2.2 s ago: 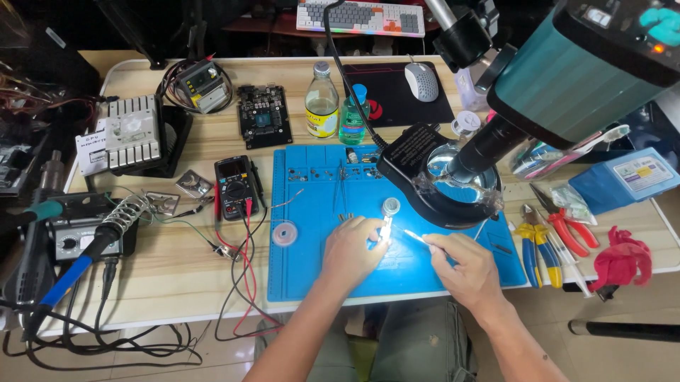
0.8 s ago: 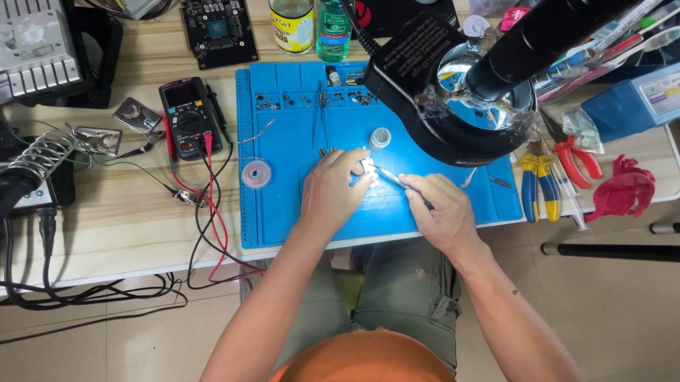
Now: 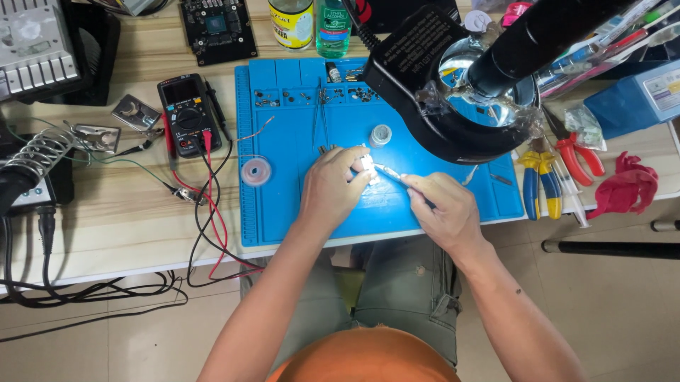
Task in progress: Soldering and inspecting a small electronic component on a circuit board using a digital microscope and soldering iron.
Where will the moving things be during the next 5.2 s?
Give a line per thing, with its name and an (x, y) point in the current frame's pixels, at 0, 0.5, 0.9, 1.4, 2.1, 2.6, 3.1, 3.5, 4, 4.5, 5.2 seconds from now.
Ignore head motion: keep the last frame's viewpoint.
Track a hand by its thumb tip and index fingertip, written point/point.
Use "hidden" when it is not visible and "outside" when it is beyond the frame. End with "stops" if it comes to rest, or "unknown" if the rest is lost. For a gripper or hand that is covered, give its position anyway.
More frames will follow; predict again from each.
right hand: (412, 188)/(403, 180) (421, 186)/(410, 182) (420, 180)/(408, 177) stops

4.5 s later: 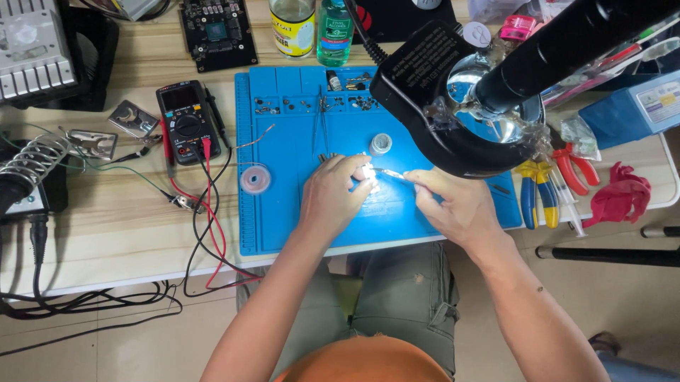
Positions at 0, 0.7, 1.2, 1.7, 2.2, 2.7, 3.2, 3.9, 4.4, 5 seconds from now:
silver precision knife: (409, 179) (411, 182) (411, 183) (412, 183) (441, 175) (446, 186) (434, 190) stops
right hand: (421, 181)/(408, 178) (423, 186)/(408, 183) (421, 187)/(408, 184) (421, 189)/(406, 184) (441, 182)/(428, 171) (448, 181)/(433, 170) (420, 190)/(414, 185) (415, 188)/(415, 178) (411, 188)/(410, 178) (410, 187)/(407, 180)

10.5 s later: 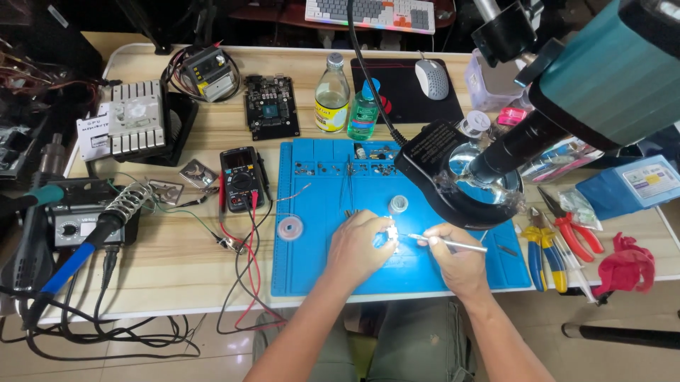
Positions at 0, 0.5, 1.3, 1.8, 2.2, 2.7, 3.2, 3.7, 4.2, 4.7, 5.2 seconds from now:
silver precision knife: (445, 243) (445, 244) (443, 242) (442, 243) (443, 243) (451, 233) (448, 224) (447, 228) (445, 234) stops

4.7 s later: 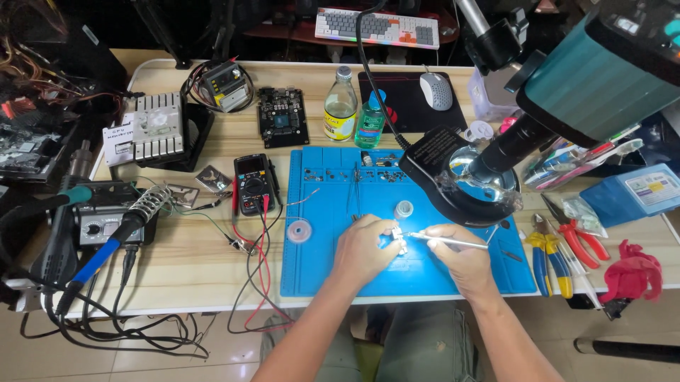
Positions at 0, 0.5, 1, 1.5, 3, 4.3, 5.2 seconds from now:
silver precision knife: (446, 240) (448, 241) (452, 242) (467, 235) (450, 238) stops
right hand: (428, 241)/(429, 231) (429, 242)/(430, 231) (433, 241)/(434, 233) (448, 229)/(447, 228) (436, 233)/(433, 228) stops

